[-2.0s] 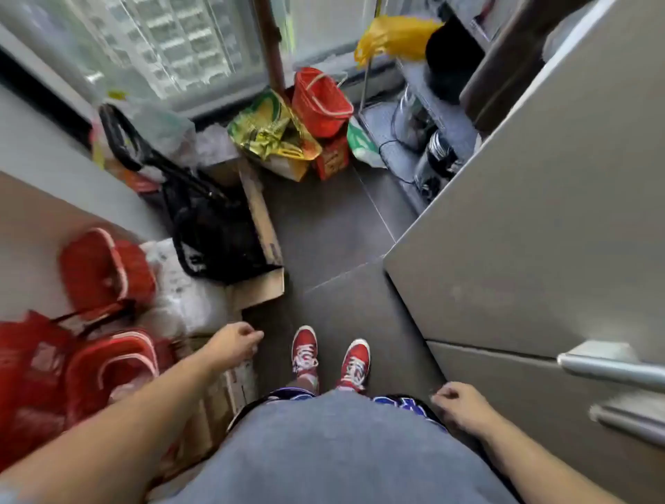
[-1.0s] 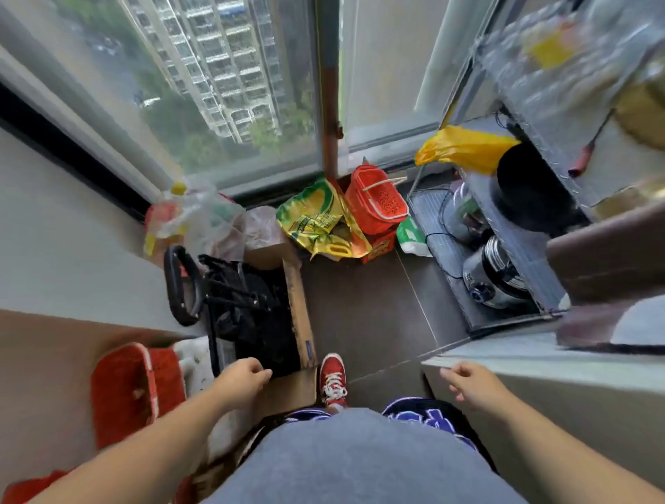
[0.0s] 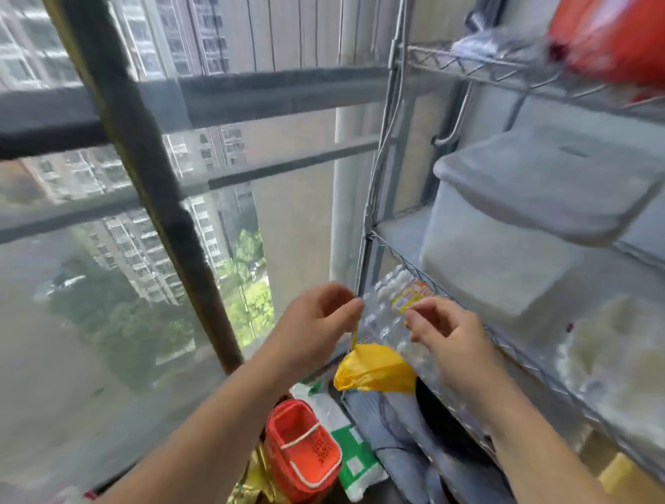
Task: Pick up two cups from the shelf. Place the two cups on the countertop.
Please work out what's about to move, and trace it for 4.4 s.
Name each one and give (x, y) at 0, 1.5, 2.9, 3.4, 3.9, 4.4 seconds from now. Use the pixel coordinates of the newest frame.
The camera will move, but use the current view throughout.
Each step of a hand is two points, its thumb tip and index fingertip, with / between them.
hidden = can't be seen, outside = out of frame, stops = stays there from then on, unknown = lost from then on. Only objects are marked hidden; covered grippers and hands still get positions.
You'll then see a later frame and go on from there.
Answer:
left hand: (359, 303)/(360, 314) outside unknown

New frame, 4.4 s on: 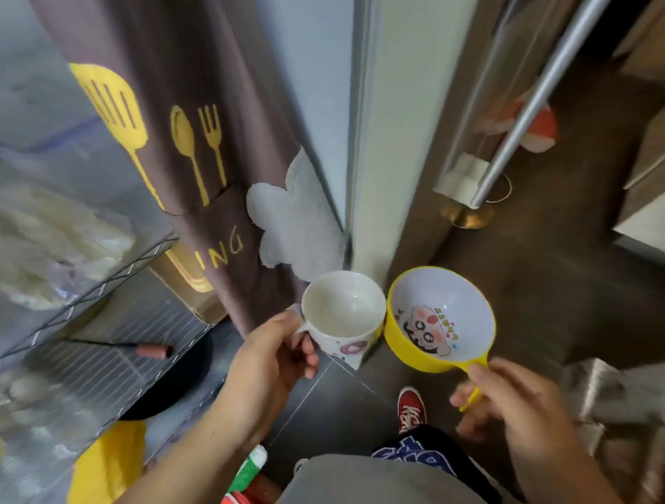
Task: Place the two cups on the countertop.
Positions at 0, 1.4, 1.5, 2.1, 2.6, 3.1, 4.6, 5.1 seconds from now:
white patterned mug with handle: (344, 313) (648, 190) outside outside outside outside outside outside
yellow cartoon cup with handle: (439, 319) outside outside outside outside outside outside outside
left hand: (302, 319)/(296, 349) (611, 186)/(635, 185) (631, 173)/(654, 173) outside outside outside outside outside
right hand: (464, 367)/(461, 393) outside outside outside outside outside outside outside

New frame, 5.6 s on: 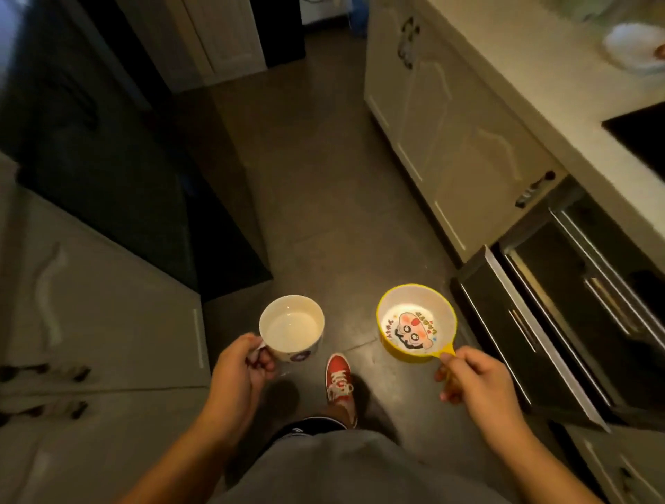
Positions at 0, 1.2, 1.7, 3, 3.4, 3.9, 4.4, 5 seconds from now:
white patterned mug with handle: (292, 327) (329, 80) (312, 16) outside outside outside outside outside
yellow cartoon cup with handle: (416, 322) (399, 89) (388, 37) outside outside outside outside outside
left hand: (257, 339)/(266, 348) (308, 92)/(319, 83) (293, 24)/(299, 17) outside outside outside outside outside
right hand: (442, 357)/(442, 378) (417, 95)/(420, 103) (400, 38)/(396, 45) outside outside outside outside outside

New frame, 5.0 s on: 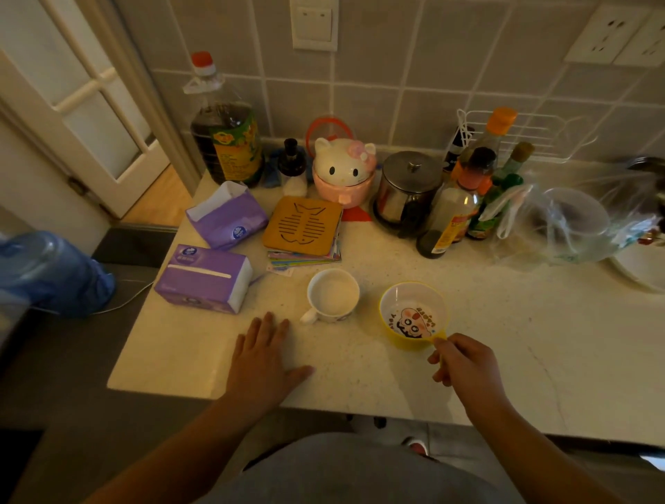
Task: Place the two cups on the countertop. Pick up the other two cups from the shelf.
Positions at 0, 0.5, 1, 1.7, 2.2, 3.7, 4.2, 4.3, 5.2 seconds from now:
yellow cartoon cup with handle: (412, 315) (412, 307) (410, 299) (407, 301) (407, 301) hidden hidden hidden hidden
left hand: (311, 365)/(284, 316) (312, 366)/(285, 315) (312, 367)/(284, 316) (305, 470)/(297, 474) (324, 497)/(311, 501) outside outside outside outside
right hand: (437, 340)/(431, 356) (431, 337)/(422, 347) (427, 328)/(418, 336) (424, 445)/(422, 449) outside outside outside outside outside

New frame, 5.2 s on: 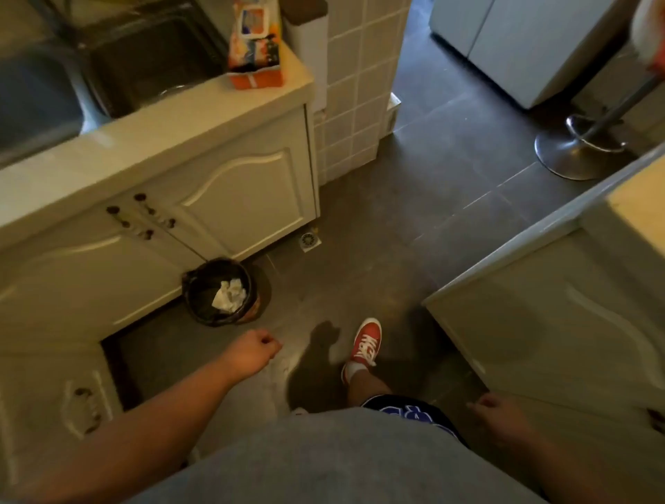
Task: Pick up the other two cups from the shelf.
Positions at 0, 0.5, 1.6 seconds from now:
left hand: (280, 343)/(279, 352) (297, 263)/(291, 274) (442, 82)/(437, 86)
right hand: (471, 412)/(478, 425) (442, 260)/(444, 267) (537, 163)/(538, 168)

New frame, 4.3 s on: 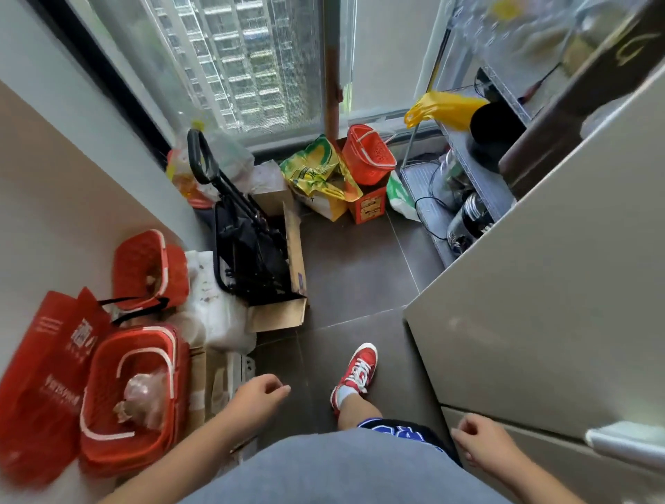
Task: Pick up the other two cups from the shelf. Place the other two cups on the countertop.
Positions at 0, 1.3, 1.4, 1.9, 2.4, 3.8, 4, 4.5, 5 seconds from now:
left hand: (291, 388)/(289, 395) outside outside unknown
right hand: (452, 433)/(463, 443) outside outside unknown

